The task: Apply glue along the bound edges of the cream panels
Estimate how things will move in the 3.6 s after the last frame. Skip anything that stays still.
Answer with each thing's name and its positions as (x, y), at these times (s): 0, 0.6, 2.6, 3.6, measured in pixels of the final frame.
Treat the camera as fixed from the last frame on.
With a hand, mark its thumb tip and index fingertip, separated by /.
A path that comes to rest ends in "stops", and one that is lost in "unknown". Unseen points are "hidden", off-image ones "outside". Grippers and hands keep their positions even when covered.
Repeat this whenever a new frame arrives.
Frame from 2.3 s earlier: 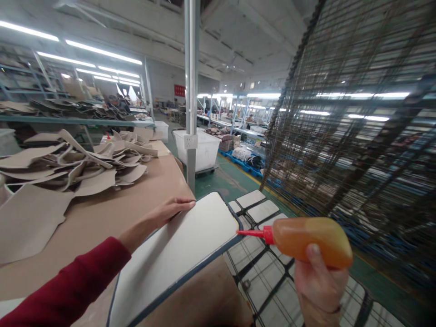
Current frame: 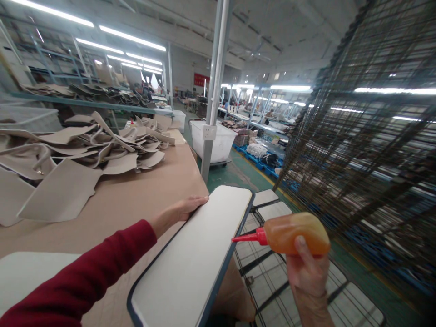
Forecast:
cream panel with dark bound edge: (199, 254) (201, 247) hidden (205, 209)
amber glue bottle with red nozzle: (293, 234) (290, 239) (278, 247) (289, 254)
right hand: (297, 234)/(303, 227) (295, 240)/(302, 229) (281, 250)/(293, 234) (289, 252)/(304, 249)

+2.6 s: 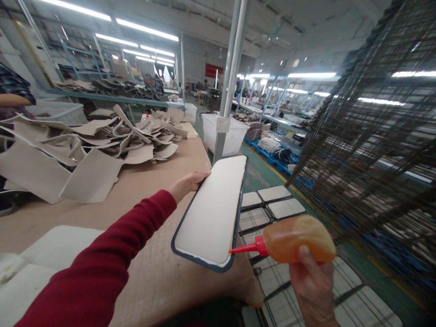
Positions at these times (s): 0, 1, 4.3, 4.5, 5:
cream panel with dark bound edge: hidden (217, 200) (225, 196) (226, 198) (221, 200)
amber glue bottle with red nozzle: (295, 240) (306, 247) (246, 219) (250, 214) (241, 215)
right hand: (298, 242)/(311, 228) (307, 245)/(322, 245) (253, 221)/(247, 218) (260, 212)/(253, 209) (249, 213)/(241, 210)

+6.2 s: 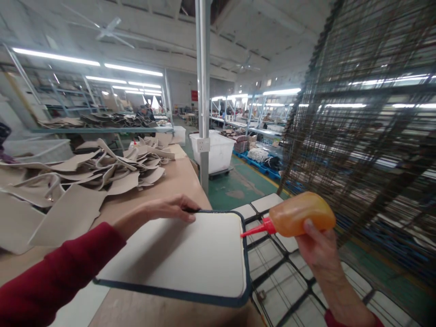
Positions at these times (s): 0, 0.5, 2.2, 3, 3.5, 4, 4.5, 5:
cream panel with dark bound edge: (183, 254) (177, 286) (127, 268) (132, 276) (133, 279) (131, 282) (125, 286) (128, 285)
amber glue bottle with red nozzle: (298, 216) (313, 237) (267, 240) (266, 245) (252, 242) (239, 243) (229, 250) (219, 257)
left hand: (197, 222)/(203, 225) (192, 239)/(198, 239) (146, 230)/(155, 230) (148, 231)/(163, 224) (146, 233)/(159, 227) (144, 232)/(157, 229) (139, 233)/(152, 231) (140, 228)/(153, 227)
right hand: (303, 217)/(305, 207) (321, 239)/(316, 220) (268, 244)/(276, 230) (264, 246)/(276, 242) (249, 243)/(266, 231) (236, 244)/(251, 234) (226, 251)/(238, 240) (216, 260)/(229, 249)

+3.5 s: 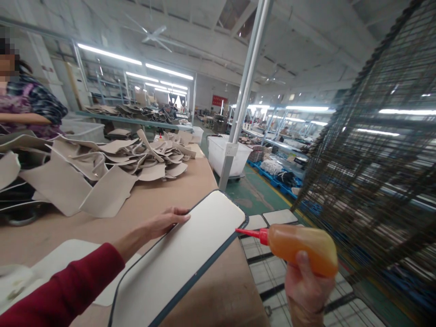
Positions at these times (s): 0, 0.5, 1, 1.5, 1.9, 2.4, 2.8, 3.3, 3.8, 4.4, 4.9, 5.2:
cream panel with dark bound edge: (181, 256) (177, 259) (175, 261) (179, 261) (184, 256) (190, 243) (192, 238) (187, 221) (182, 242) (177, 250) (176, 258) (177, 258)
amber glue bottle with red nozzle: (300, 247) (286, 246) (278, 249) (273, 253) (273, 255) (268, 257) (263, 260) (255, 270) (299, 228) (317, 222) (284, 240) (283, 239)
left hand: (193, 219)/(199, 217) (190, 218)/(196, 218) (189, 218)/(193, 219) (192, 214)/(195, 216) (194, 209)/(197, 211) (198, 203)/(199, 205) (200, 200)/(198, 202) (189, 190)/(188, 191) (193, 201)/(191, 202) (186, 213)/(191, 212) (191, 211)/(193, 212) (191, 211)/(194, 212)
right hand: (298, 247)/(314, 239) (286, 245)/(297, 239) (277, 250)/(286, 242) (272, 254)/(280, 247) (271, 256)/(283, 243) (266, 260)/(276, 245) (260, 263)/(274, 247) (257, 272)/(262, 251) (301, 230)/(309, 218) (319, 223)/(328, 214) (283, 240)/(297, 229) (281, 239)/(299, 227)

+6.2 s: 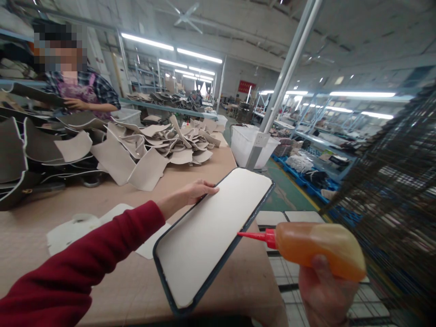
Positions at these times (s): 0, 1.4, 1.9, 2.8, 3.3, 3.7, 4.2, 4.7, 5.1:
cream panel with dark bound edge: (214, 232) (217, 220) (215, 217) (211, 211) (213, 212) (212, 211) (218, 220) (220, 231) (221, 228)
amber glue bottle with red nozzle: (316, 247) (296, 259) (288, 261) (298, 237) (294, 241) (288, 247) (291, 221) (283, 215) (269, 231)
left hand: (225, 193)/(223, 193) (223, 187)/(221, 188) (220, 186)/(219, 186) (208, 182)/(209, 183) (215, 181)/(212, 181) (214, 181)/(212, 182) (219, 188)/(217, 188) (228, 197)/(223, 196) (227, 194)/(222, 192)
right hand: (312, 248)/(333, 238) (293, 263)/(309, 249) (284, 264)/(300, 247) (304, 234)/(300, 223) (297, 242)/(304, 228) (289, 251)/(297, 239) (293, 222)/(302, 211) (287, 217)/(300, 209) (271, 234)/(288, 220)

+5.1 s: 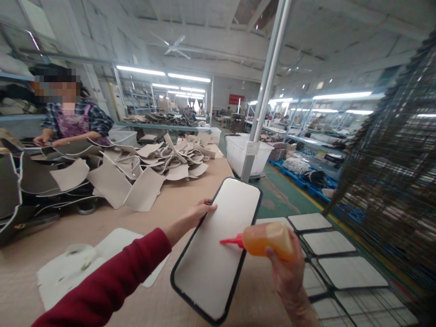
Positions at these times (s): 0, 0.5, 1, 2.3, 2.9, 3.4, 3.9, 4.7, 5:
cream panel with dark bound edge: (219, 243) (213, 244) (202, 243) (193, 225) (194, 226) (194, 225) (201, 228) (217, 258) (217, 258)
amber glue bottle with red nozzle: (266, 241) (255, 241) (255, 230) (225, 220) (235, 205) (254, 232) (267, 253) (288, 288) (290, 289)
left hand: (222, 207)/(216, 206) (217, 207)/(212, 205) (206, 206)/(203, 204) (197, 198)/(195, 196) (202, 199)/(200, 199) (199, 201)/(196, 201) (203, 211)/(203, 210) (220, 233)/(223, 229) (223, 234)/(225, 236)
right hand: (267, 244)/(283, 227) (255, 245)/(271, 225) (254, 233)/(270, 218) (226, 217)/(241, 206) (231, 208)/(249, 199) (252, 231)/(259, 228) unknown

